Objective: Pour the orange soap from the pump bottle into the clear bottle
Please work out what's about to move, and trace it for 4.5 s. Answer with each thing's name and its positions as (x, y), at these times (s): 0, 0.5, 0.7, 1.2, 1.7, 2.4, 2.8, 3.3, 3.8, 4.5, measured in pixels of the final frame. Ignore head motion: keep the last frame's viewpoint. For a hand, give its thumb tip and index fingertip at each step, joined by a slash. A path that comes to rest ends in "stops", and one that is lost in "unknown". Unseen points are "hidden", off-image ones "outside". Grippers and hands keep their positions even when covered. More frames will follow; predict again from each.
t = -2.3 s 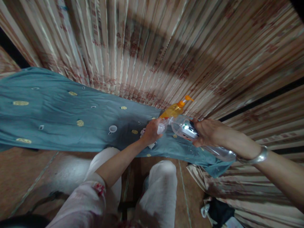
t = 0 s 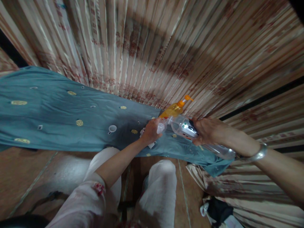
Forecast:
right hand: (193, 139)/(196, 129) (195, 140)/(194, 125) (195, 139)/(195, 127) (196, 140)/(195, 126) (197, 140)/(196, 125) (196, 139)/(196, 126) (196, 139)/(195, 125) (196, 139)/(194, 122) stops

